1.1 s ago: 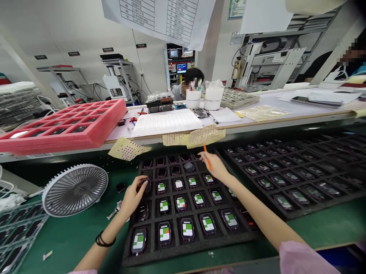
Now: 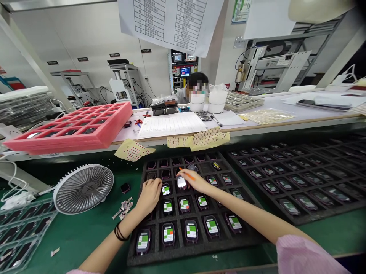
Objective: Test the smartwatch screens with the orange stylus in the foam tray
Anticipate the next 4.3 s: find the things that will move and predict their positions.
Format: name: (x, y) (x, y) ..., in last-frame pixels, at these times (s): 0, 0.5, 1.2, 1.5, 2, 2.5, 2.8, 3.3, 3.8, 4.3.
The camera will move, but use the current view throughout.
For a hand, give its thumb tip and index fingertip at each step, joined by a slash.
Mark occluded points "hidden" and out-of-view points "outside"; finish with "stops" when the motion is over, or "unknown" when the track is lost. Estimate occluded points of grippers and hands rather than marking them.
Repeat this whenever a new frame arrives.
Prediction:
orange stylus: (187, 174) (219, 157) (220, 161) (200, 164) (200, 167) stops
purple smartwatch with lit screen: (181, 182) (211, 160) (211, 162) (193, 165) (193, 169) stops
purple smartwatch with lit screen: (166, 190) (167, 189) (171, 179) (181, 169) (180, 174) (180, 176) (181, 175) stops
left hand: (161, 184)/(163, 187) (164, 184)/(169, 184) (170, 171)/(173, 172) (184, 171)/(182, 162) (181, 172)/(182, 167) (183, 174)/(183, 170) (182, 174)/(183, 168) (179, 171)/(182, 168) stops
right hand: (181, 173)/(177, 177) (212, 154)/(208, 156) (213, 157)/(208, 157) (193, 165)/(190, 159) (194, 168)/(190, 164) (193, 170)/(189, 166) (194, 169)/(190, 166) (195, 168)/(190, 166) (193, 172)/(190, 164) (193, 171)/(189, 164)

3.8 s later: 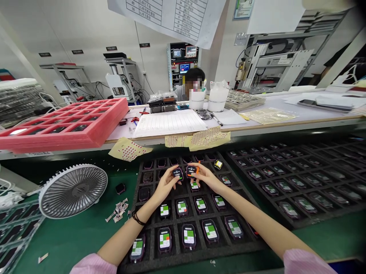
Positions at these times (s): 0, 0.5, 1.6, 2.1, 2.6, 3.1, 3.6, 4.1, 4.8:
left hand: (179, 176)/(178, 166) (179, 175)/(179, 167) (181, 177)/(179, 167) (178, 174)/(180, 171) (181, 179)/(178, 169) (180, 176)/(179, 170) (178, 174)/(177, 170) (179, 175)/(181, 174) (181, 177)/(180, 171)

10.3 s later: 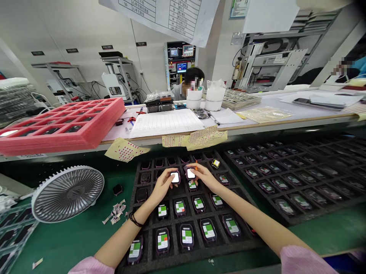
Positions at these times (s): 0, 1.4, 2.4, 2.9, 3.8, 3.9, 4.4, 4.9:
left hand: (176, 174)/(177, 170) (176, 176)/(181, 175) (179, 178)/(181, 176) (180, 179)/(179, 170) (181, 181)/(179, 173) (181, 182)/(179, 172) (180, 179)/(180, 173) (179, 178)/(180, 174)

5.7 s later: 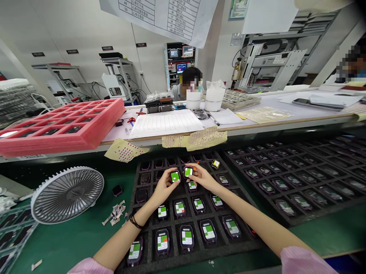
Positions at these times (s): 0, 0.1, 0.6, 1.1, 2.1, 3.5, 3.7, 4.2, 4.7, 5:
left hand: (180, 181)/(177, 170) (180, 180)/(177, 171) (178, 176)/(178, 177) (180, 178)/(179, 176) (180, 179)/(180, 175) (178, 178)/(180, 173) (178, 178)/(180, 172) (179, 179)/(178, 168) stops
right hand: (188, 176)/(185, 166) (188, 176)/(185, 166) (191, 168)/(186, 168) (190, 170)/(186, 167) (188, 174)/(186, 168) (189, 171)/(187, 169) (190, 171)/(188, 169) (188, 175)/(186, 166) stops

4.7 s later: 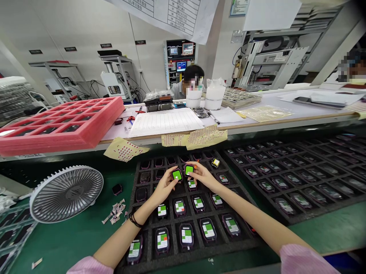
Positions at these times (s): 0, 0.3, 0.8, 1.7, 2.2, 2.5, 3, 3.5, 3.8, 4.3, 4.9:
orange stylus: (196, 167) (197, 167) (196, 166) (196, 165) (196, 166) (196, 166) (195, 166) (195, 166) (194, 167) (190, 171) (187, 175)
purple smartwatch with lit screen: (189, 170) (190, 170) (188, 170) (189, 170) (189, 170) (188, 171) (187, 171) (188, 172) (188, 174) (187, 183) (186, 184)
purple smartwatch with lit screen: (177, 175) (177, 175) (177, 176) (177, 177) (176, 176) (177, 175) (177, 175) (177, 176) (179, 181) (180, 184) (177, 187)
left hand: (179, 179)/(178, 167) (179, 179)/(178, 167) (179, 179)/(178, 168) (180, 179)/(179, 170) (180, 180)/(178, 169) (178, 178)/(178, 169) (178, 178)/(178, 167) (181, 183)/(178, 166) (180, 188)/(182, 173) (178, 189)/(185, 175) (188, 192)/(186, 177)
right hand: (188, 173)/(186, 164) (188, 174)/(187, 164) (189, 173)/(186, 163) (189, 173)/(186, 164) (189, 172)/(186, 164) (188, 174)/(185, 165) (188, 177)/(185, 164) (188, 173)/(184, 164) (187, 172)/(183, 167) (183, 179)/(178, 172) (189, 187)/(179, 178)

